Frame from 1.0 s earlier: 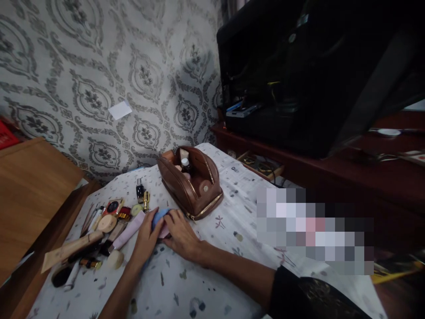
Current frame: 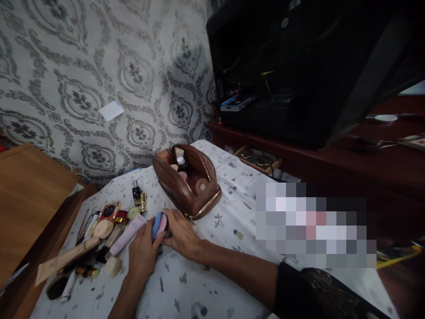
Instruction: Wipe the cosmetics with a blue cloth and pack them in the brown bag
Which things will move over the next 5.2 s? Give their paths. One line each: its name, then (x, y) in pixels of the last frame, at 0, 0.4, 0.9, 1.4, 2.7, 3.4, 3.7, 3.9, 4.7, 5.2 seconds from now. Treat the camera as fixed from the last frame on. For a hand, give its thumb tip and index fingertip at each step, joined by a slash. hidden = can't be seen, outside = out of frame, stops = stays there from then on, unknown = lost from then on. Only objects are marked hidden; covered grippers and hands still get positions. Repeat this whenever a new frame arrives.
round pink compact: (163, 224) (162, 224) (162, 223) (157, 227) (162, 233) (163, 225) (164, 224) (165, 224) (164, 233) (166, 228)
blue cloth: (156, 226) (151, 226) (148, 224) (147, 225) (138, 239) (141, 235) (143, 233) (147, 230) (150, 232) (149, 236)
left hand: (159, 229)/(155, 218) (152, 228)/(151, 219) (150, 227)/(149, 216) (159, 232)/(152, 215) (160, 248)/(155, 220) (158, 240)/(156, 223) (160, 242)/(155, 219) (169, 241)/(154, 215) (166, 245)/(158, 222) (159, 240)/(157, 225)
right hand: (162, 240)/(160, 211) (159, 240)/(161, 221) (165, 233)/(163, 211) (161, 241)/(159, 216) (161, 239)/(163, 217) (161, 235)/(167, 207) (160, 235)/(165, 215) (160, 233)/(164, 217) (165, 229)/(165, 220) (162, 239)/(164, 221)

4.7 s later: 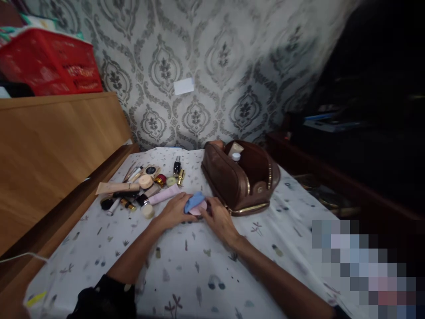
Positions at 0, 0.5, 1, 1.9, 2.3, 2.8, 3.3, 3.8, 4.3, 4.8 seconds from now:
round pink compact: (199, 209) (200, 206) (198, 210) (198, 203) (196, 201) (246, 161) (239, 169) (231, 171) hidden hidden
blue cloth: (194, 202) (186, 205) (187, 205) (180, 209) (162, 218) (179, 214) stops
left hand: (199, 220)/(196, 198) (196, 212)/(196, 200) (197, 217)/(196, 196) (195, 212)/(188, 216) (179, 205)/(177, 203) (233, 167)/(237, 157) (234, 171)/(237, 170) (238, 171)/(239, 171) (229, 143)/(237, 143) (237, 147)/(237, 151)
right hand: (203, 207)/(202, 200) (198, 214)/(203, 201) (195, 219)/(204, 197) (198, 214)/(205, 200) (195, 214)/(203, 198) (243, 167)/(252, 154) (241, 177)/(246, 167) (242, 188)/(240, 181) (240, 159)/(237, 151) (247, 160)/(240, 157)

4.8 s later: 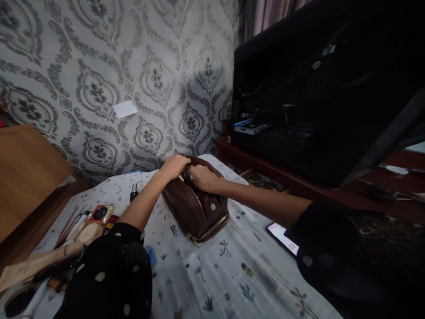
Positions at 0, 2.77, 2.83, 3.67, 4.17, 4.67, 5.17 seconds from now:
small white-capped bottle: (188, 174) (182, 165) stops
left hand: (185, 165)/(187, 168) (180, 183)/(180, 180) (179, 183)/(180, 179) (179, 186)/(181, 176) (179, 187)/(180, 180) (182, 185)/(182, 180) (174, 179)/(176, 178)
right hand: (196, 177)/(190, 175) (188, 170)/(189, 174) (188, 170)/(189, 174) (187, 178)/(188, 176) (185, 176)/(189, 175) (186, 177)/(188, 177) (202, 204)/(201, 209)

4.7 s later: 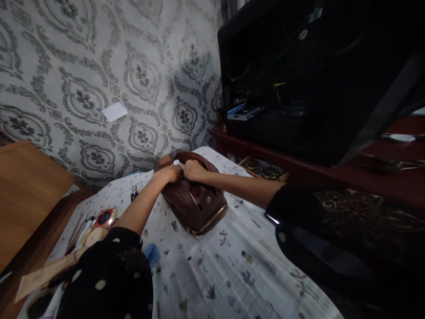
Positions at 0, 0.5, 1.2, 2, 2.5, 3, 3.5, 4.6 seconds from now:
blue cloth: (152, 255) (152, 255) (152, 255) (152, 255) (152, 255) (140, 273) (157, 250) (133, 279)
black bottle with silver top: (133, 193) (133, 193) (133, 193) (132, 192) (151, 242) (147, 251) (163, 241) (147, 254)
left hand: (178, 181)/(179, 176) (166, 176)/(169, 176) (129, 213)/(129, 209) (133, 199)/(130, 192) (145, 255)/(151, 235) (125, 281)/(129, 275) (156, 259)/(157, 237) (128, 240)/(135, 254)
right hand: (181, 173)/(184, 172) (196, 199)/(197, 203) (178, 256)/(179, 261) (165, 242)/(159, 240) (162, 233)/(164, 235) (159, 238)/(165, 240) (159, 241)/(164, 240) (152, 244)/(164, 242)

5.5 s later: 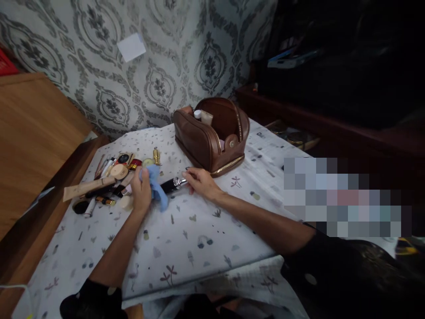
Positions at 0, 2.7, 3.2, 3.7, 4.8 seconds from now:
blue cloth: (157, 187) (165, 203) (172, 203) (180, 203) (165, 206)
black bottle with silver top: (171, 185) (166, 189) (163, 189) (165, 186) (164, 190)
right hand: (180, 173)/(187, 182) (175, 208)/(167, 210) (172, 216)/(170, 206) (167, 212)/(178, 199) (165, 210)/(173, 199)

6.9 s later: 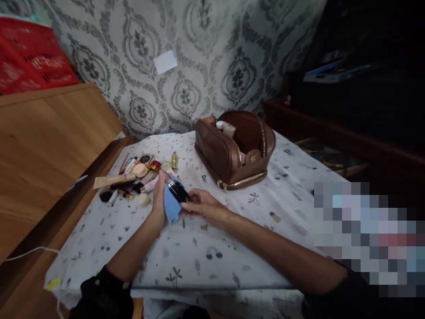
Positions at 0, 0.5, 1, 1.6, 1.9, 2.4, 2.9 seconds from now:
right hand: (179, 205)/(184, 199) (178, 207)/(185, 198) (184, 197)/(183, 202) (186, 190)/(184, 195) (186, 189)/(184, 198) (182, 208)/(185, 201) (188, 208)/(180, 206)

